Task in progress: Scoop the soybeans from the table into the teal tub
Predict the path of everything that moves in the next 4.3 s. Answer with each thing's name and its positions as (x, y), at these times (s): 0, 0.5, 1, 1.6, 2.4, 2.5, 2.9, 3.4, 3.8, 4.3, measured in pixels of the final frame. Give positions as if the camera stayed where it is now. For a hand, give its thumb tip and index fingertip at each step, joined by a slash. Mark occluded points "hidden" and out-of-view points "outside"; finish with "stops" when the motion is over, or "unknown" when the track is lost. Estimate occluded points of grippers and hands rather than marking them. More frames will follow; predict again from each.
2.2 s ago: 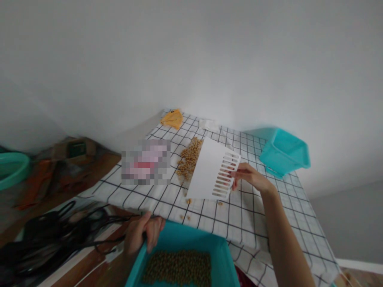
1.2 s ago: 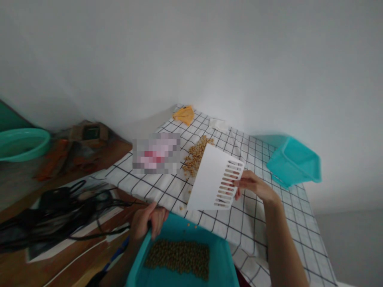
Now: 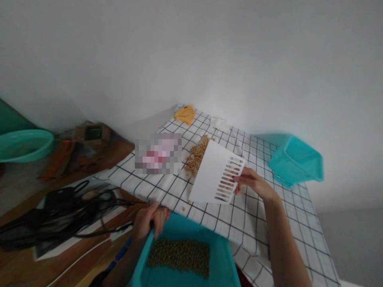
white slotted plastic board: (217, 173) (220, 163) (223, 165) (228, 167) (228, 159) (224, 160) (221, 164) (218, 169) (218, 171) (216, 176)
teal plastic tub: (184, 253) (184, 252) (185, 254) (186, 256) (186, 257) (187, 257) (189, 259) (191, 261) (201, 265) (200, 265)
left hand: (157, 201)/(153, 238) (158, 202)/(153, 239) (158, 201)/(154, 238) (159, 201)/(155, 238) (160, 201)/(158, 238) (161, 202)/(158, 239) (162, 202)/(159, 240) (165, 203)/(161, 241) (171, 206)/(167, 245) (169, 206)/(166, 244)
right hand: (231, 179)/(231, 186) (236, 172)/(234, 177) (238, 171)/(236, 175) (243, 175)/(243, 181) (241, 169)/(238, 173) (239, 170)/(236, 174) (235, 174)/(234, 180) (234, 177)/(233, 183) (234, 179)/(232, 184) (233, 187)/(229, 189)

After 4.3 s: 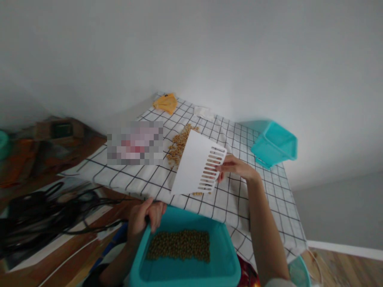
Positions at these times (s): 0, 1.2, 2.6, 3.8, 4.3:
white slotted plastic board: (199, 163) (216, 141) (200, 152) (191, 174) (193, 153)
teal plastic tub: (185, 247) (155, 245) (161, 244) (162, 245) (158, 246)
left hand: (152, 197)/(150, 234) (125, 188)/(124, 230) (128, 190)/(127, 231) (128, 191)/(126, 231) (128, 188)/(123, 230)
right hand: (215, 172)/(212, 175) (225, 151)/(225, 154) (213, 161)/(214, 168) (210, 180)/(206, 180) (207, 162)/(209, 172)

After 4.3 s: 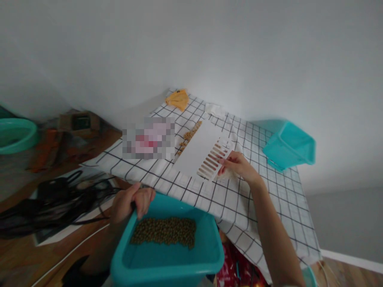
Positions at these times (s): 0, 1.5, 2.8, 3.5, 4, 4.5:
white slotted plastic board: (204, 151) (220, 139) (212, 143) (207, 146) stops
teal plastic tub: (169, 239) hidden (146, 238) (148, 238) (151, 239) (151, 238)
right hand: (218, 160)/(219, 171) (232, 149)/(229, 151) (222, 155)/(221, 160) (218, 158)/(219, 168) stops

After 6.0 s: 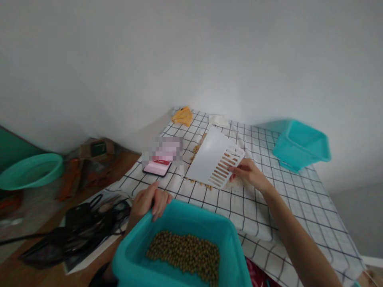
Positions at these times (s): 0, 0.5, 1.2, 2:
teal plastic tub: (181, 250) (179, 241) stops

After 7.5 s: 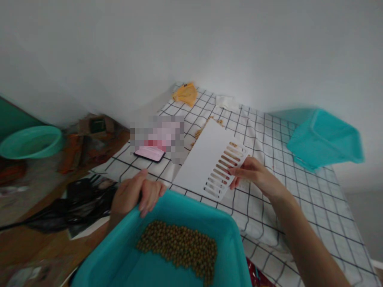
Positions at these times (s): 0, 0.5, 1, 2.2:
white slotted plastic board: (211, 161) (204, 165) (229, 141) (205, 165)
pile of soybeans: (202, 132) (215, 128) (203, 137) (213, 126)
right hand: (227, 173)/(228, 178) (219, 181)/(219, 184) (238, 155)/(236, 160) (220, 176)/(220, 181)

